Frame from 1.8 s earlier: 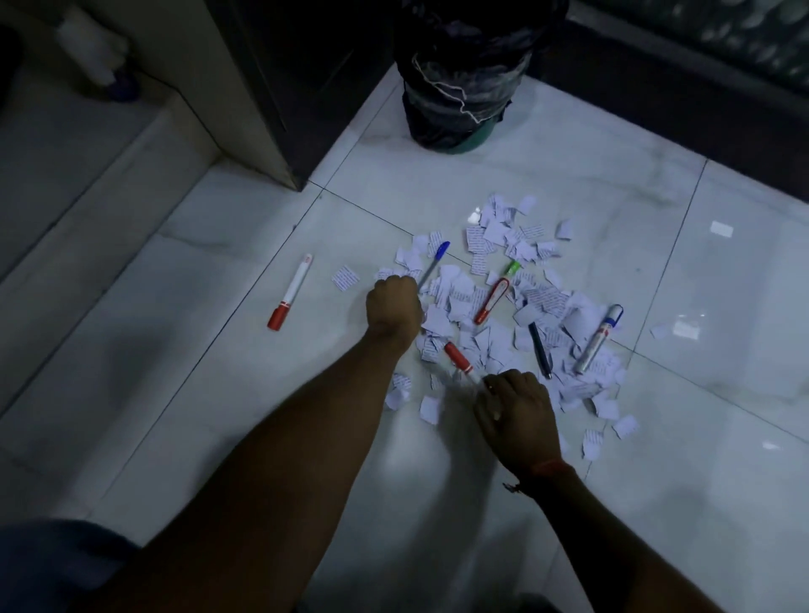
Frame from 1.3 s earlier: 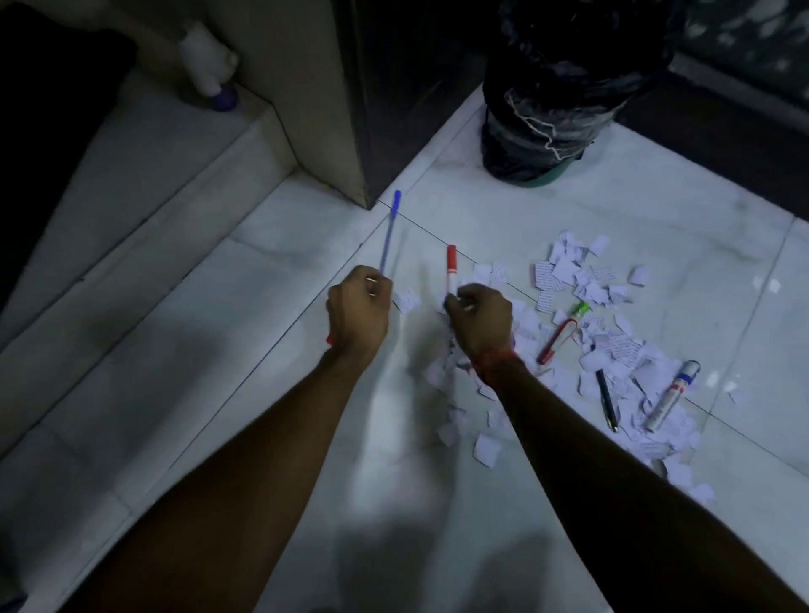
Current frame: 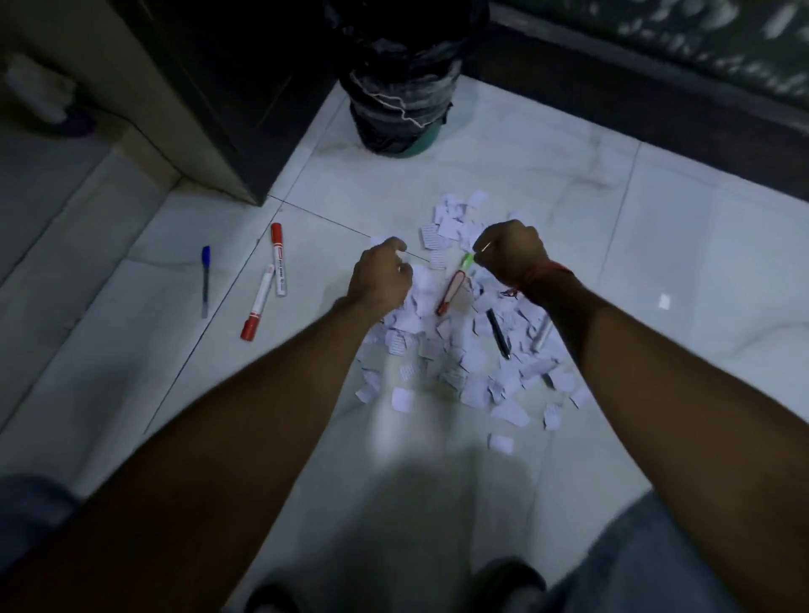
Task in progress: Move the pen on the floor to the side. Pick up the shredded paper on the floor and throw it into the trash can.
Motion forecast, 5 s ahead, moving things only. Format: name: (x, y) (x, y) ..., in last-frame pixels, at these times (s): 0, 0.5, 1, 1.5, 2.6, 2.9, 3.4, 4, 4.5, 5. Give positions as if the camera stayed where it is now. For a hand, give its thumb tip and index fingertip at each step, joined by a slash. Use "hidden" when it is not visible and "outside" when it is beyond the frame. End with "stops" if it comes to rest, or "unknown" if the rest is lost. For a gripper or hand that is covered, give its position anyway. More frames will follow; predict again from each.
red correction pen with green cap: (454, 284) (459, 273) (467, 255) (574, 226) (567, 222) stops
black pen: (498, 334) (492, 317) (526, 299) (604, 282) (610, 259) stops
silver marker with blue band: (542, 334) (542, 334) (542, 334) (542, 334) (657, 289) (669, 321) stops
shredded paper scraps: (460, 331) (460, 331) (460, 331) (460, 331) (460, 331) (460, 331) (478, 318) (452, 311) (443, 318) (442, 334)
left hand: (403, 265)/(402, 251) (455, 285)/(444, 281) (476, 260)/(455, 266) (579, 230)/(565, 239) (568, 234)/(563, 232) (570, 245)/(564, 239) (487, 227)/(472, 196) (446, 226)/(456, 219) (402, 231)/(417, 232) (399, 260)/(381, 248)
right hand: (482, 258)/(477, 258) (493, 314)/(497, 320) (518, 301)/(530, 301) (602, 282)/(603, 281) (660, 291)/(661, 289) (593, 309)/(586, 301) (537, 294)/(528, 281) (481, 242)/(470, 242) (489, 264)/(471, 260) (516, 281)/(508, 267)

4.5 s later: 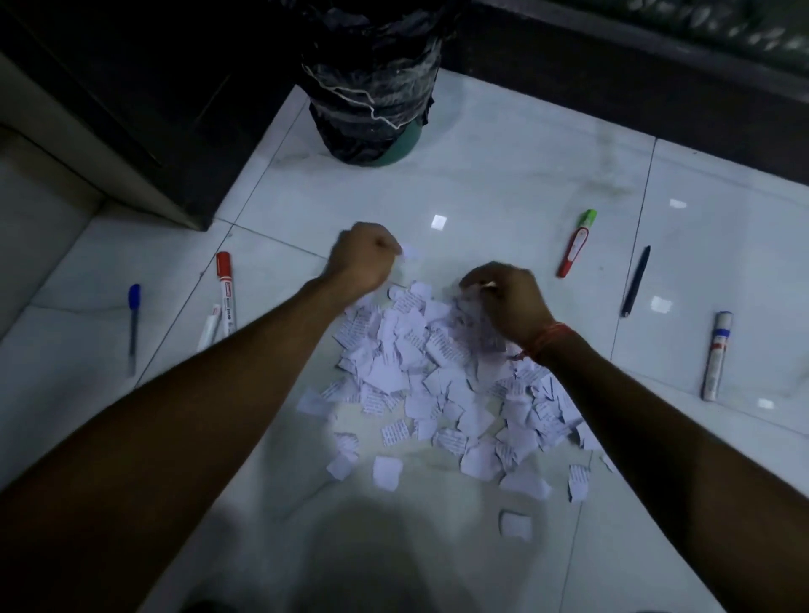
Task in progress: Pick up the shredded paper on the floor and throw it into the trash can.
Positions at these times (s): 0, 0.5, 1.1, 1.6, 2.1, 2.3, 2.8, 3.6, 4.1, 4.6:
shredded paper scraps: (436, 373) (434, 367) (429, 368) (429, 364) (427, 363) (427, 356) (429, 329) (424, 350) stops
left hand: (380, 257)/(399, 257) (375, 296)/(353, 280) (334, 356)/(302, 364) (392, 418)/(346, 428) (444, 428)/(434, 442) (451, 465)/(449, 492) (372, 362)/(361, 359) (406, 258)/(408, 237) (450, 239)/(448, 229) (410, 372)/(402, 279)
right hand: (491, 294)/(468, 290) (527, 316)/(515, 297) (582, 390)/(601, 380) (606, 433)/(616, 418) (530, 454)/(523, 441) (531, 514)/(525, 524) (533, 390)/(531, 375) (422, 269)/(412, 255) (485, 282)/(473, 266) (445, 367)/(460, 298)

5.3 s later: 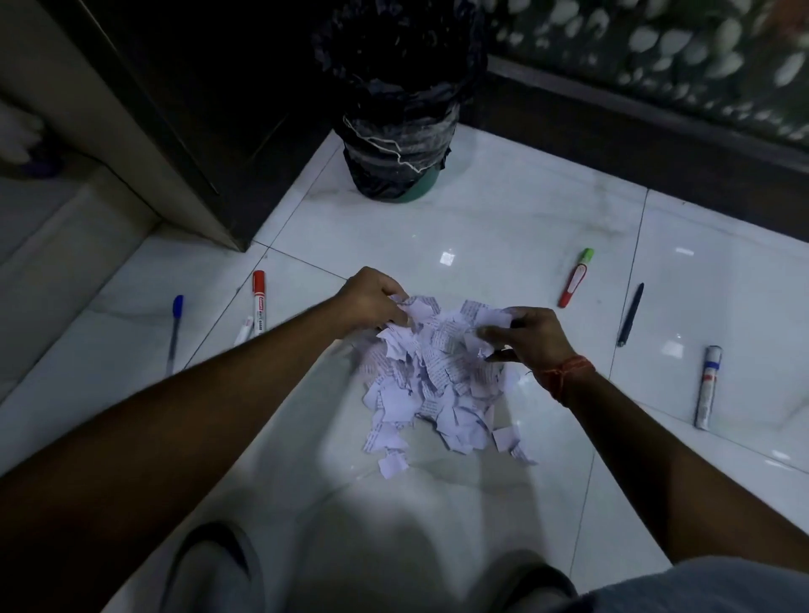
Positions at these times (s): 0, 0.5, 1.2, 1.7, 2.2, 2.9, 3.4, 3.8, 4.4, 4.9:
shredded paper scraps: (436, 367) (407, 153) (424, 341) (434, 369) (437, 382) (425, 332) (411, 28) (434, 351) (429, 381) (447, 360)
left hand: (410, 328)/(406, 309) (397, 155)/(401, 148) (365, 22)/(379, 39) (430, 309)/(423, 304) (428, 387)/(429, 352) (403, 309)/(403, 295) (407, 49)/(401, 47) (385, 13)/(382, 23) (412, 433)/(415, 347) (408, 361)/(382, 343)
right hand: (479, 336)/(483, 330) (480, 167)/(489, 162) (452, 49)/(447, 49) (453, 327)/(436, 311) (453, 366)/(451, 342) (482, 311)/(482, 303) (432, 40)/(440, 26) (440, 45)/(445, 21) (445, 409)/(446, 355) (472, 355)/(480, 354)

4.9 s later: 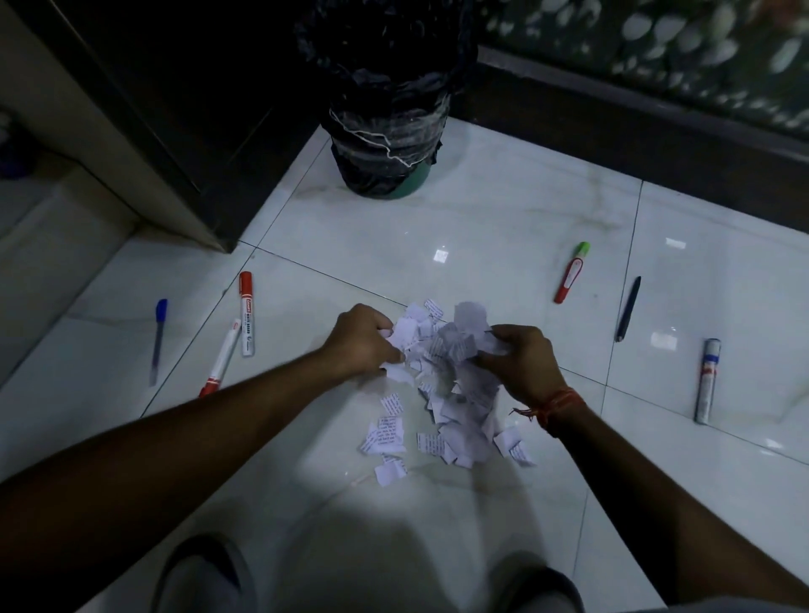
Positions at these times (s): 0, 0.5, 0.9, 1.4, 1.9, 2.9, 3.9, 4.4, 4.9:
shredded paper scraps: (442, 360) (463, 239) outside (439, 368) (447, 398) (445, 407) (444, 361) (448, 357) outside
left hand: (402, 362)/(374, 344) (398, 223)/(392, 215) (367, 3)/(356, 2) (382, 79)/(395, 98) (411, 345)/(426, 333) (414, 414)/(376, 387) (441, 404)/(432, 375) (403, 347)/(406, 337) (384, 24)/(383, 12)
right hand: (468, 355)/(476, 353) (478, 247)/(477, 245) (397, 16)/(410, 10) (456, 98)/(451, 99) (473, 342)/(460, 335) (513, 416)/(519, 394) (454, 404)/(452, 387) (476, 365)/(477, 359) (423, 30)/(430, 33)

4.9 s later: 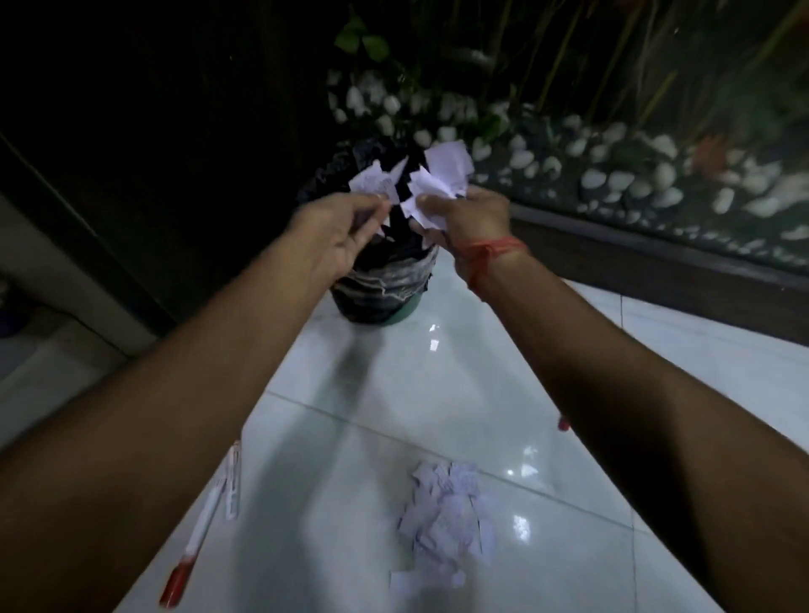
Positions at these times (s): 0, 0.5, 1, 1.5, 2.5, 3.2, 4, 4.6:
shredded paper scraps: (420, 187) (447, 504) (452, 554) (447, 547) (498, 341) (386, 238) (424, 536) (402, 390)
left hand: (381, 205)/(380, 201) (368, 196)/(374, 181) (426, 556)/(428, 497) (443, 566)/(435, 517) (400, 347)/(402, 342) (374, 210)/(379, 210) (409, 544)/(414, 555) (399, 407)/(400, 405)
right hand: (415, 208)/(422, 211) (392, 181)/(399, 178) (469, 522)/(460, 514) (442, 549)/(435, 519) (477, 346)/(475, 333) (428, 199)/(428, 204) (458, 550)/(450, 552) (462, 427)/(461, 442)

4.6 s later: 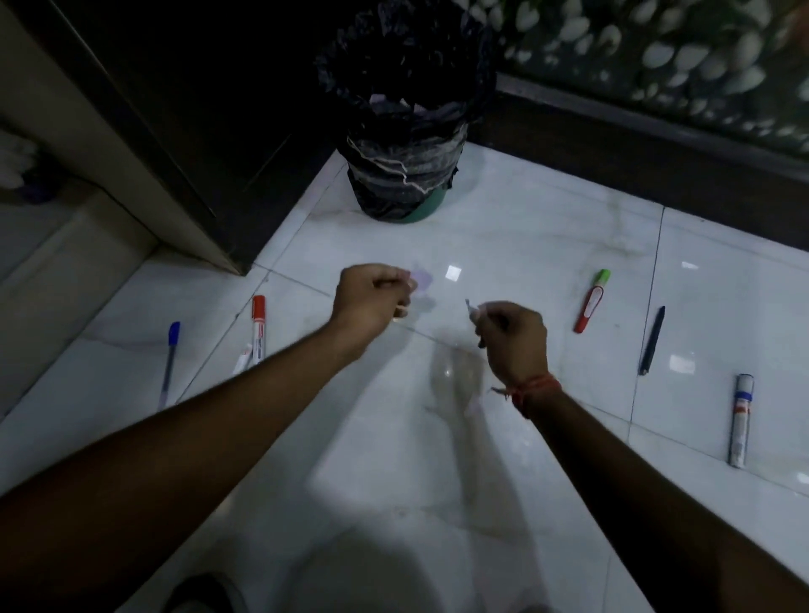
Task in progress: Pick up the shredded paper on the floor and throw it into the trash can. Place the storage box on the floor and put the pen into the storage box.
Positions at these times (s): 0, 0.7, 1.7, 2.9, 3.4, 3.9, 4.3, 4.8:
shredded paper scraps: (418, 279) (401, 112) stops
left hand: (413, 285)/(414, 283) (422, 152)/(433, 156) (390, 26)/(397, 13) unknown
right hand: (474, 311)/(472, 324) (459, 188)/(459, 185) (437, 40)/(439, 55) unknown

